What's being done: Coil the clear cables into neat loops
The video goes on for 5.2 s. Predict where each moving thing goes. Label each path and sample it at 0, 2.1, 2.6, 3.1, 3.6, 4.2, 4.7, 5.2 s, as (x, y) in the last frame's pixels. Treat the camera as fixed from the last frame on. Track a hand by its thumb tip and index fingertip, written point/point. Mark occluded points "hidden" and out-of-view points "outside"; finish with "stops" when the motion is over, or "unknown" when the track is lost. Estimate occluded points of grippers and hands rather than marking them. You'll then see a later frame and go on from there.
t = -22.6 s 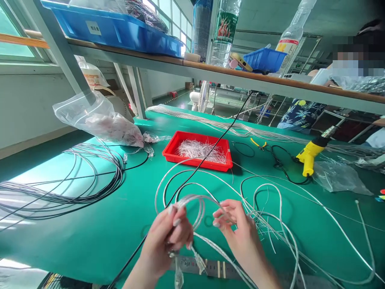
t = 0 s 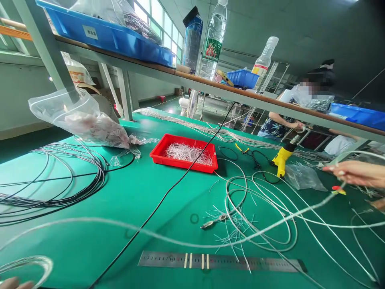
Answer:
clear cable: hidden outside outside outside outside (160, 271) (190, 272) (184, 280)

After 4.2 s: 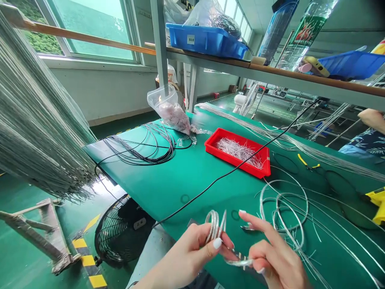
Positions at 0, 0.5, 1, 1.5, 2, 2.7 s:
clear cable: (217, 230) (244, 246) (240, 248) (233, 243) (236, 254) (231, 264)
left hand: (224, 238)/(234, 251) (254, 263)/(267, 288) (226, 230)/(236, 246) (221, 218)/(228, 235) (228, 231)/(238, 253) (218, 252)/(216, 275)
right hand: (260, 267)/(252, 268) (269, 220)/(255, 222) (261, 218)/(250, 222) outside/(241, 221) (220, 265)/(230, 227) (254, 220)/(249, 214)

